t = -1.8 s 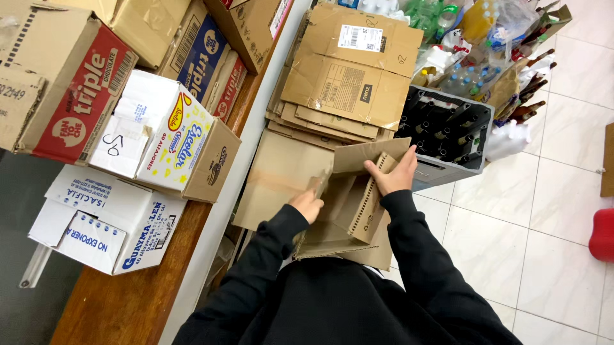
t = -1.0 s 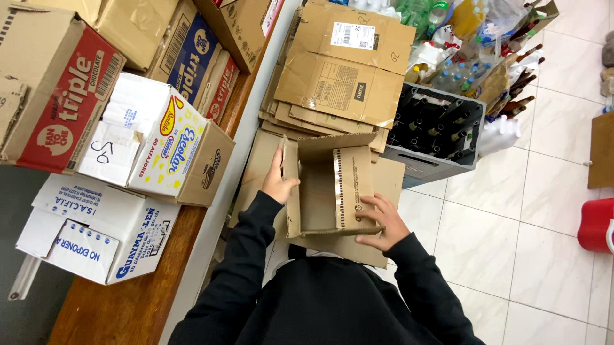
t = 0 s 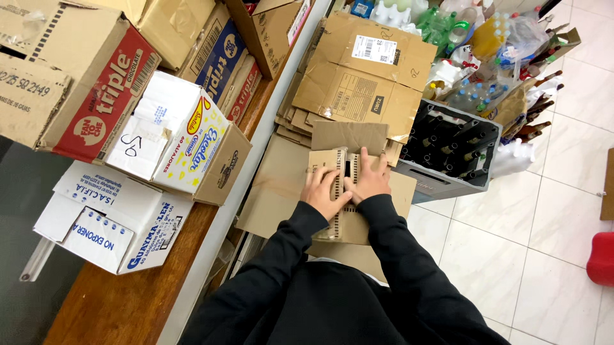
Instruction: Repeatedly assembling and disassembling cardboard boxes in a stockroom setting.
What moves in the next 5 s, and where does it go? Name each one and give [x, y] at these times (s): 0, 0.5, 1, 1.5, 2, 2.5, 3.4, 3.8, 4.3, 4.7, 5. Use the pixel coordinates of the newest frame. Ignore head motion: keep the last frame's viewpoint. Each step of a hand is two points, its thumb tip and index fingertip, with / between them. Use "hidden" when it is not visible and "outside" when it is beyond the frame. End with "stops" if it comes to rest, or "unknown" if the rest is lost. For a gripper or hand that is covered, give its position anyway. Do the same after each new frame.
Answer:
brown cardboard box with blue Triple label: [345, 190] [344, 194] [343, 195] [344, 196] [344, 194] [340, 196] [335, 192] [338, 215] [339, 213] [339, 208] [336, 207]
left hand: [351, 192]/[339, 169] [334, 143]/[302, 127] [323, 166]/[319, 154] [331, 180]/[350, 171] [336, 192]/[339, 163] [302, 178]/[306, 173] [287, 205]/[289, 187] [308, 216]/[303, 197] [314, 228]/[306, 188] [324, 225]/[314, 190] [339, 229]/[331, 198]
right hand: [349, 181]/[367, 148] [352, 181]/[376, 160] [354, 181]/[384, 162] [356, 181]/[383, 158] [350, 175]/[376, 154] [379, 180]/[381, 185] [357, 246]/[373, 207] [359, 265]/[371, 220] [359, 233]/[366, 225] [331, 211]/[352, 171] [338, 198]/[357, 167]

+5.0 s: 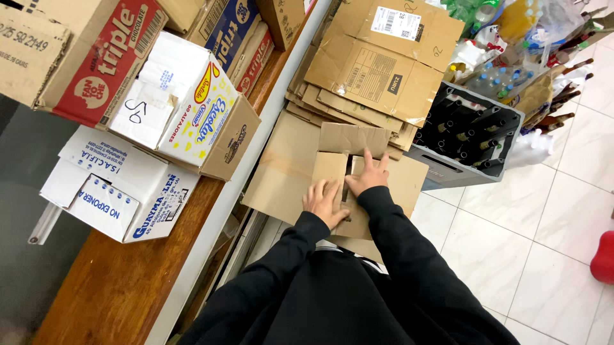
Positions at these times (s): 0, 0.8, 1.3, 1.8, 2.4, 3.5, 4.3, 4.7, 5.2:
brown cardboard box with blue Triple label: [345, 189] [346, 191] [348, 193] [349, 192] [349, 192] [345, 205] [268, 275] [95, 263] [39, 175]
left hand: [347, 211]/[341, 180] [343, 143]/[330, 141] [338, 171]/[345, 155] [333, 180]/[351, 180] [327, 224]/[325, 178] [325, 212]/[298, 194] [223, 319]/[195, 276] [57, 304]/outside outside
right hand: [348, 180]/[370, 149] [356, 179]/[377, 161] [372, 180]/[384, 165] [351, 173]/[374, 161] [348, 175]/[378, 161] [384, 204]/[386, 206] [323, 240]/[312, 215] [208, 228]/[184, 199] [148, 195]/[141, 169]

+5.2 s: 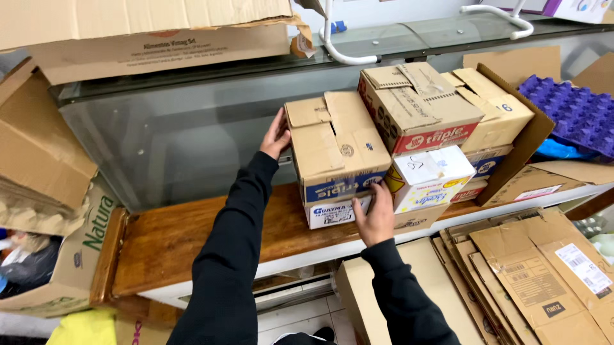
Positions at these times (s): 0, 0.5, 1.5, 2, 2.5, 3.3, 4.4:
brown cardboard box with blue Triple label: [336, 146] [335, 152] [345, 168] stops
brown ZURU cardboard box: [555, 273] [555, 273] [555, 273] [555, 273] [551, 276] [467, 326] [474, 339]
left hand: [290, 126]/[282, 106] [294, 159]/[290, 145] outside [517, 319]/[517, 322] [516, 297]/[503, 297] [400, 305]/[402, 302] [408, 317]/[413, 286]
right hand: [357, 198]/[374, 184] [347, 229]/[358, 207] outside outside unknown

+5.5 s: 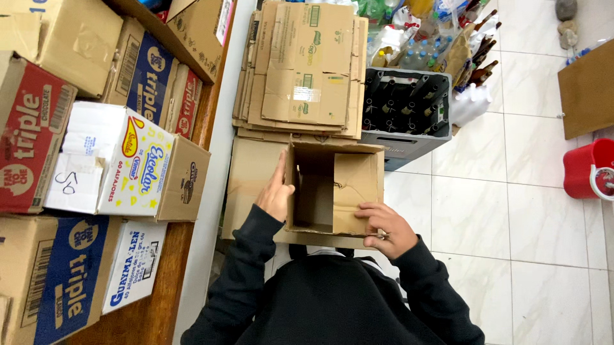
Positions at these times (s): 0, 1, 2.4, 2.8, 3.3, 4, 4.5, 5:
brown ZURU cardboard box: [335, 192] [337, 189] [332, 188] [333, 189] [334, 189] [330, 191] [333, 192] [324, 153]
left hand: [289, 191]/[283, 153] [317, 209]/[293, 159] [317, 174]/[306, 130] [317, 167]/[317, 162] [317, 184]/[320, 181] [322, 203]/[310, 174] [293, 186]/[288, 175] [252, 194]/[260, 166]
right hand: [358, 248]/[368, 236] [327, 180]/[359, 144] [351, 181]/[363, 150] [366, 176]/[372, 150] [374, 177]/[375, 152] [343, 181]/[354, 157] [352, 181]/[372, 165] [394, 200]/[379, 158]

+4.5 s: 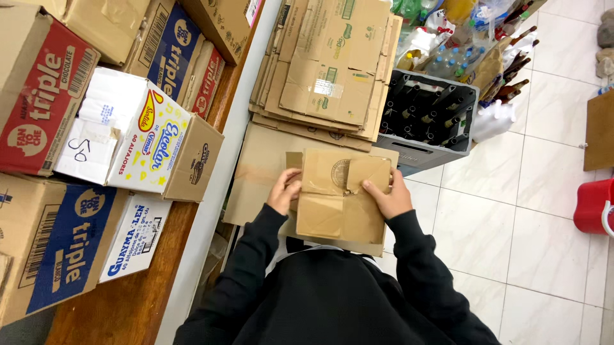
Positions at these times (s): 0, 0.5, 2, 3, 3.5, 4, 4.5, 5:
brown ZURU cardboard box: [342, 195] [342, 154] [337, 196] [330, 186] [329, 186] [333, 184] [332, 186] [333, 190]
left hand: [302, 182]/[299, 169] [262, 185]/[274, 157] [310, 196]/[317, 166] [315, 147]/[300, 140] [298, 161]/[299, 135] [315, 143]/[302, 142] [311, 148]/[312, 143] [309, 163]/[312, 159]
right hand: [363, 185]/[385, 172] [405, 214]/[396, 167] [361, 219]/[367, 202] [356, 219]/[366, 220] [357, 203]/[359, 209] [327, 180]/[354, 164] [341, 174]/[350, 153] [360, 166]/[362, 148]

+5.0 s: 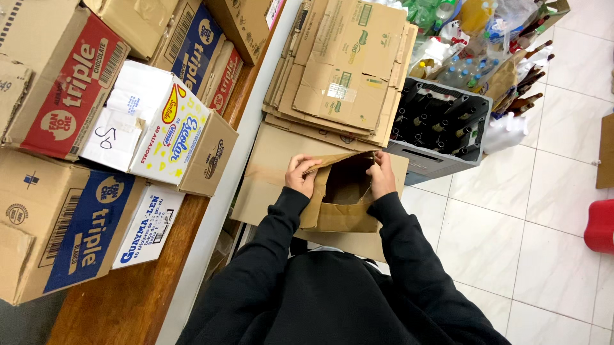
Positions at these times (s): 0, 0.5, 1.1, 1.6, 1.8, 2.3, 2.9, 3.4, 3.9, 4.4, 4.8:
left hand: [316, 164]/[320, 160] [323, 171]/[319, 168] [340, 236]/[345, 205] [342, 229]/[341, 226] [335, 232]/[317, 217] [325, 216]/[316, 205] [324, 202]/[322, 205] [315, 189]/[312, 191] [311, 180]/[309, 183] [313, 182]/[310, 186] [314, 184]/[311, 186]
right hand: [368, 169]/[370, 152] [376, 170]/[376, 155] [368, 166]/[370, 154] [370, 166]/[371, 154] [365, 169]/[370, 156] [366, 177]/[368, 159] [367, 169]/[367, 155] [369, 199]/[367, 185] [346, 183]/[362, 168] [330, 196]/[335, 162] [335, 196]/[341, 157]

